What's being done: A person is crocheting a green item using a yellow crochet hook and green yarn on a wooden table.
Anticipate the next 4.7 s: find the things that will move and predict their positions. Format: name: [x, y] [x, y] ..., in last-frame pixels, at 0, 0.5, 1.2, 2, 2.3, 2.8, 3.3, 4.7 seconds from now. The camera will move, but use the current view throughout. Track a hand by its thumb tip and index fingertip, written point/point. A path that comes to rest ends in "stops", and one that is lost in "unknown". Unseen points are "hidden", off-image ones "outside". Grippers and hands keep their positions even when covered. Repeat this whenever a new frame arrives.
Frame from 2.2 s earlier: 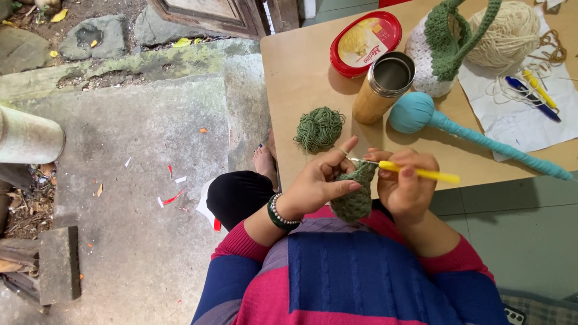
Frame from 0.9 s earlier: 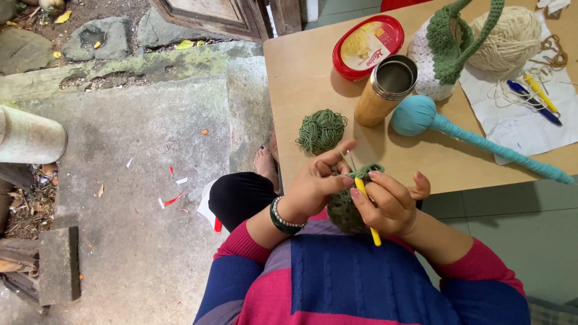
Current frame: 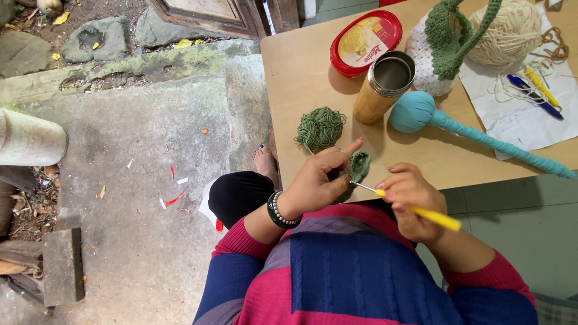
yellow crochet hook: [408, 208] [386, 163] [386, 162] [416, 188] [417, 187] [387, 162] [387, 160] [407, 179]
green crochet piece: [352, 177] [351, 182] [353, 157] [350, 199] [346, 200] [353, 186] [364, 141] [361, 203]
left hand: [347, 178]/[358, 143] [360, 172]/[357, 132] [355, 154]/[342, 130] [353, 183]/[358, 183] [350, 184]/[358, 189] [359, 168]/[355, 129] [362, 154]/[346, 125] [368, 179]/[362, 131]
right hand: [393, 206]/[384, 200] [391, 157]/[380, 155] [389, 160]/[379, 154] [406, 193]/[398, 185] [414, 193]/[403, 185] [392, 158]/[382, 155] [396, 160]/[387, 153] [404, 176]/[394, 175]

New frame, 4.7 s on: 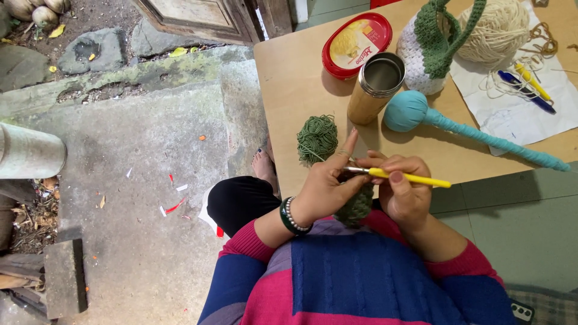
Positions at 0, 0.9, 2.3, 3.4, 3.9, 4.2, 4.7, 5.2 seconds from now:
yellow crochet hook: [399, 176] [415, 178] [370, 204] [387, 164] [381, 161] [396, 178] [394, 157] [386, 166]
green crochet piece: [355, 202] [367, 204] [350, 209] [350, 188] [357, 142] [363, 164] [359, 144] [342, 132]
left hand: [362, 178]/[353, 130] [361, 191]/[364, 144] [345, 177]/[365, 146] [361, 174]/[354, 130] [361, 154]/[334, 128] [358, 164]/[343, 118] [351, 149]/[329, 112] [352, 150]/[332, 129]
right hand: [396, 173]/[387, 173] [415, 179]/[411, 175] [358, 200]/[356, 209] [392, 156]/[381, 155] [387, 160]/[379, 153] [392, 182]/[388, 174] [399, 162]/[396, 155] [390, 161]/[375, 154]

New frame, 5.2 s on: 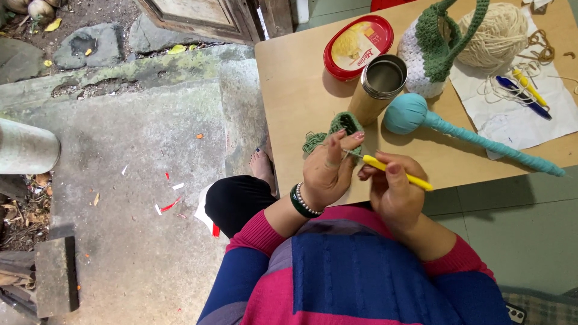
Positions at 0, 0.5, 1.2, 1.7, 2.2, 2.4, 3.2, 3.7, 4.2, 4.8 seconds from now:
yellow crochet hook: [388, 169] [404, 173] [412, 188] [389, 166] [388, 162] [408, 171] [416, 183] [394, 174] [399, 168] [394, 162]
green crochet piece: [347, 134] [358, 176] [346, 198] [356, 178] [365, 139] [367, 188] [361, 191] [356, 206] [369, 209] [366, 207]
left hand: [356, 152]/[338, 131] [364, 172]/[353, 121] [347, 183]/[367, 189] [358, 171]/[355, 131] [359, 156]/[348, 122] [361, 164]/[356, 130] [362, 187]/[376, 155] [367, 184]/[357, 130] [359, 192]/[364, 148] [356, 195]/[356, 139]
right hand: [393, 164]/[377, 157] [408, 179]/[394, 166] [410, 188]/[394, 184] [397, 155]/[381, 157] [401, 158]/[386, 151] [416, 170]/[403, 162] [419, 181]/[403, 181] [409, 172]/[389, 169] [400, 158]/[388, 164] [400, 149]/[382, 159]

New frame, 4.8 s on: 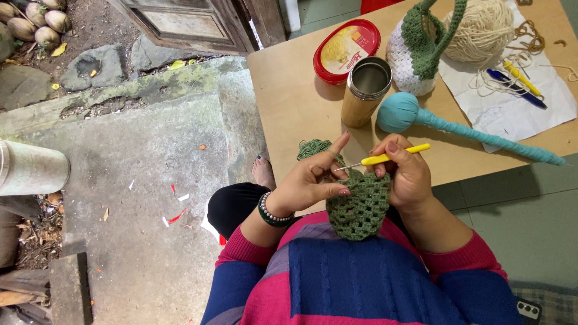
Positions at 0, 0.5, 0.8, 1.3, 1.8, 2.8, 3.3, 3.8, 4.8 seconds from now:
yellow crochet hook: [383, 158] [379, 159] [371, 167] [381, 162] [386, 156] [381, 155] [373, 167] [378, 167] [384, 168]
green crochet piece: [358, 204] [350, 178] [345, 149] [349, 182] [355, 170] [357, 204] [355, 173] [353, 185] [351, 185]
left hand: [347, 193]/[344, 138] [341, 163]/[324, 124] [348, 172]/[324, 120] [346, 169]/[331, 117] [344, 165]/[318, 118] [349, 191]/[332, 126] [350, 175]/[324, 123] [346, 168]/[336, 114] [356, 165]/[337, 115]
right hand: [387, 144]/[371, 156] [387, 152]/[372, 153] [369, 161]/[360, 158] [382, 157]/[373, 157] [391, 151]/[378, 151] [386, 146]/[377, 150] [377, 163]/[366, 160] [374, 170]/[366, 159] [382, 167]/[376, 160]

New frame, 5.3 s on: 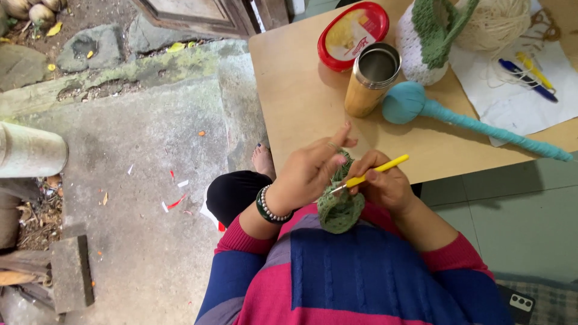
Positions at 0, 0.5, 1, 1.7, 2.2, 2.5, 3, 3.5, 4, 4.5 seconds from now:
yellow crochet hook: [370, 173] [402, 136] [388, 153] [393, 142] [391, 150] [394, 154] [393, 160] [385, 158] [388, 163] [415, 174]
green crochet piece: [340, 200] [363, 161] [365, 180] [368, 175] [365, 173] [363, 177] [360, 179] [356, 170] [369, 138] [364, 189]
left hand: [345, 158]/[351, 125] [326, 144]/[322, 133] [355, 165]/[355, 156] [350, 156]/[355, 158] [364, 167]/[365, 130] [365, 162]/[359, 120] [365, 156]/[352, 116] [362, 149]/[338, 111] [362, 149]/[333, 111] [370, 167]/[353, 115]
right hand: [368, 174]/[360, 175] [403, 133]/[396, 133] [385, 149]/[381, 148] [392, 138]/[387, 140] [393, 145]/[388, 145] [393, 148]/[389, 150] [390, 154]/[380, 151] [390, 156]/[382, 149] [389, 165]/[383, 151] [402, 177]/[396, 167]

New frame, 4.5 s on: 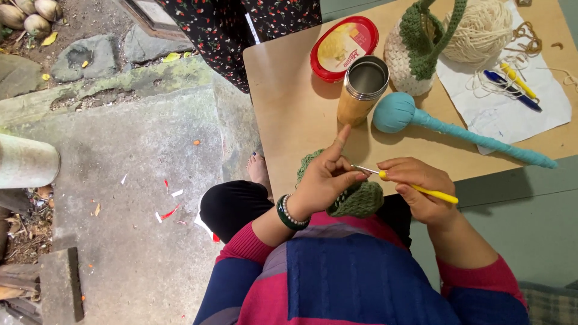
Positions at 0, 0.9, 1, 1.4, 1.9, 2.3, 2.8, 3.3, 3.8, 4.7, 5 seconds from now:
yellow crochet hook: [406, 183] [397, 175] [399, 175] [395, 175] [376, 177] [384, 178] [462, 170] [416, 166] [406, 177] [392, 176] [386, 175]
green crochet piece: [358, 199] [368, 182] [368, 181] [362, 180] [357, 189] [359, 205] [417, 210] [387, 206] [369, 193] [363, 183] [358, 181]
left hand: [363, 177]/[345, 126] [349, 146]/[339, 122] [349, 146]/[337, 121] [353, 140]/[336, 116] [340, 130]/[332, 108] [326, 132]/[331, 125] [306, 135]/[306, 116] [358, 191]/[361, 187] [379, 194]/[376, 151] [364, 159]/[358, 132] [365, 160]/[359, 132]
right hand: [394, 187]/[388, 177] [402, 169]/[393, 173] [401, 168]/[394, 171] [394, 166]/[389, 169] [364, 178]/[363, 170] [368, 180]/[365, 177] [445, 173]/[442, 169] [398, 171]/[394, 165] [393, 172]/[389, 168] [390, 172]/[382, 163] [388, 177]/[382, 165]

